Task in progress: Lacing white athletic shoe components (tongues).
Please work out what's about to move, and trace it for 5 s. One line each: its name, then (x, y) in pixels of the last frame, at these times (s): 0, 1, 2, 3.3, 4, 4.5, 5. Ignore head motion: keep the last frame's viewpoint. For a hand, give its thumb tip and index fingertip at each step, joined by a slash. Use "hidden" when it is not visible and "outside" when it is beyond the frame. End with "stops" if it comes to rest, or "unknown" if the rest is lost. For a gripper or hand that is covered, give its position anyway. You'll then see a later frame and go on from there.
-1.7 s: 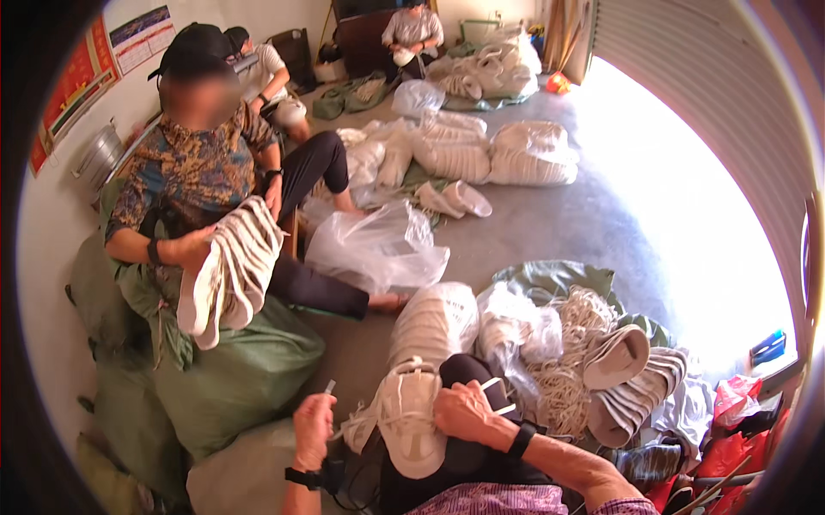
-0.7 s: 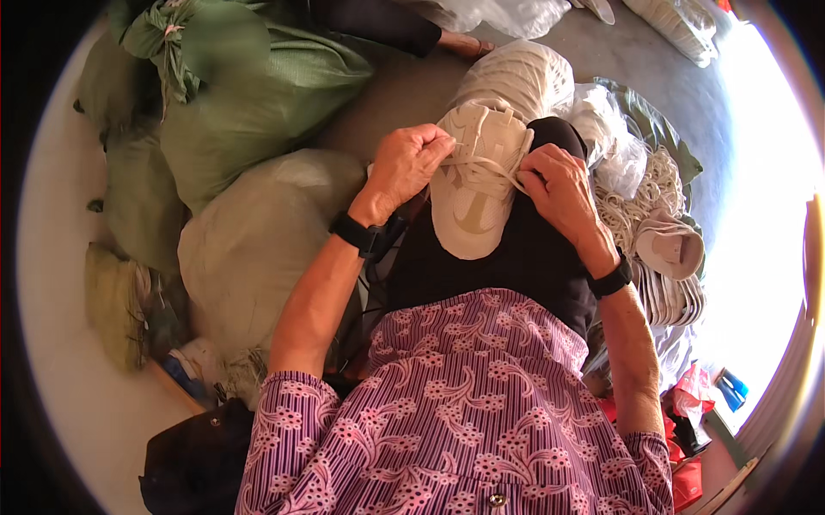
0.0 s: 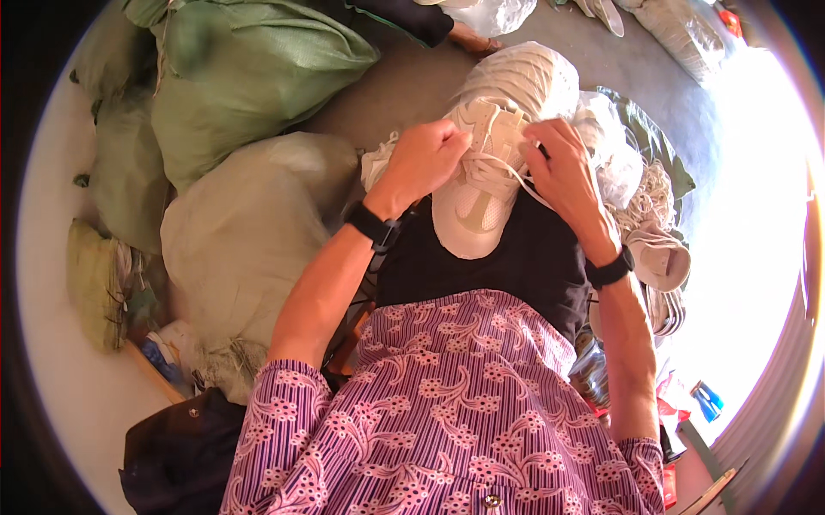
white shoelace: (487, 161) (492, 169) (520, 169) (509, 167) (531, 167) (559, 176) (563, 180)
left hand: (468, 139)/(456, 151) (463, 151)/(461, 163) (434, 104)/(449, 106) (495, 173)/(494, 177) (506, 181)/(505, 168) (531, 195)/(522, 191) (504, 132)/(499, 131)
right hand: (529, 146)/(527, 139) (519, 146)/(513, 141) (671, 190)/(671, 190) (517, 184)/(516, 181) (566, 137)/(564, 144) (643, 181)/(650, 178) (738, 250)/(738, 244)

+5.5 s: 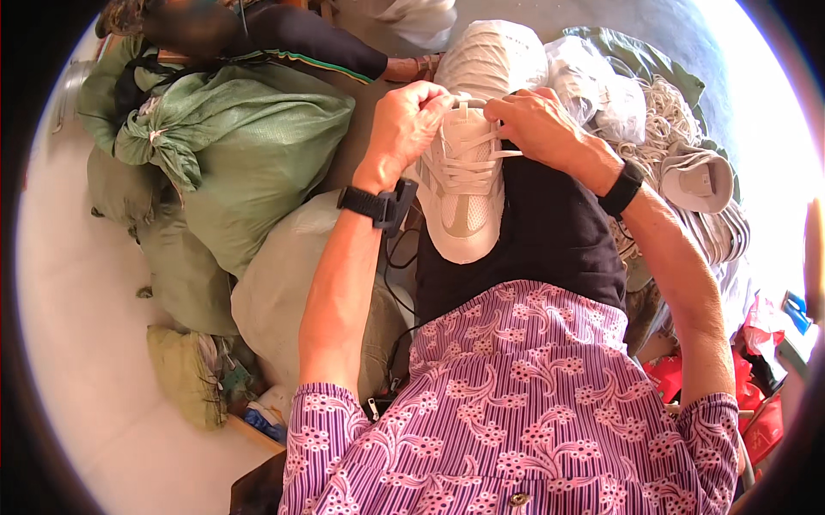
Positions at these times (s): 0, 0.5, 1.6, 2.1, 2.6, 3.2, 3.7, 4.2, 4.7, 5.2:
white shoelace: (472, 157) (527, 156) (415, 164) (422, 175) (443, 170) (464, 165) (468, 163) (455, 161) (467, 150) (501, 141)
left hand: (452, 97)/(450, 104) (517, 160)/(509, 156) (184, 247)/(188, 246) (191, 253)/(197, 241) (371, 155)/(383, 159) (431, 155)/(430, 173) (435, 154)/(428, 170) (428, 157)/(434, 170) (315, 135)/(329, 120) (384, 134)/(402, 135)
right hand: (503, 129)/(496, 121) (575, 179)/(568, 177) (618, 145)/(603, 116) (516, 154)/(522, 155) (517, 154)/(521, 154) (509, 156)/(514, 156) (507, 142)/(506, 140) (470, 142)/(474, 143) (532, 116)/(524, 99) (647, 80)/(643, 65)

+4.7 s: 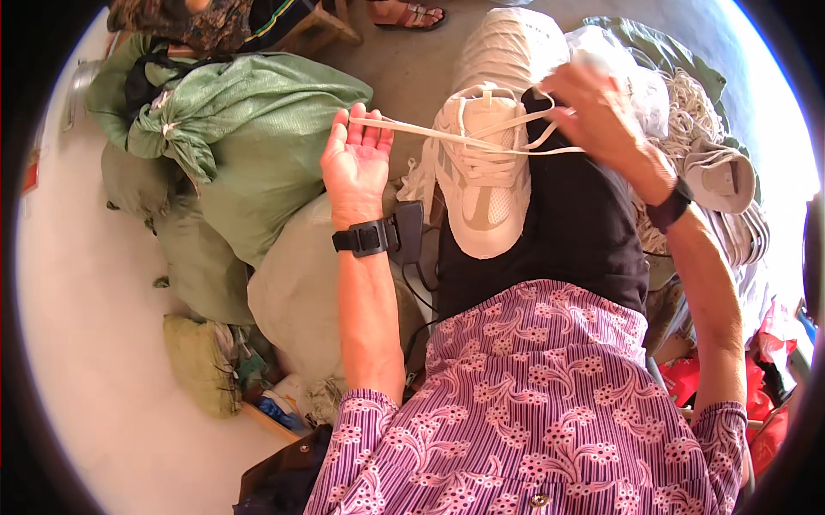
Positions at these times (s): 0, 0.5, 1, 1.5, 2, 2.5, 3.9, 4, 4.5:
white shoelace: (490, 142) (524, 133) (493, 148) (493, 151) (492, 149) (495, 148) (505, 139) (503, 141) (517, 132)
left hand: (332, 126)/(346, 110) (404, 124)/(422, 126) (468, 149)/(467, 147) (473, 152)/(475, 144) (466, 148)/(465, 140) (475, 142)/(473, 136) (465, 147)/(468, 139) (465, 148)/(467, 140) (502, 137)/(501, 136)
right hand: (556, 108)/(549, 90) (671, 75)/(667, 59) (533, 147)/(534, 143) (522, 135)/(520, 130) (525, 136)/(525, 133) (528, 154)/(524, 148) (549, 101)/(548, 99) (546, 105)/(547, 101) (539, 155)/(544, 154)

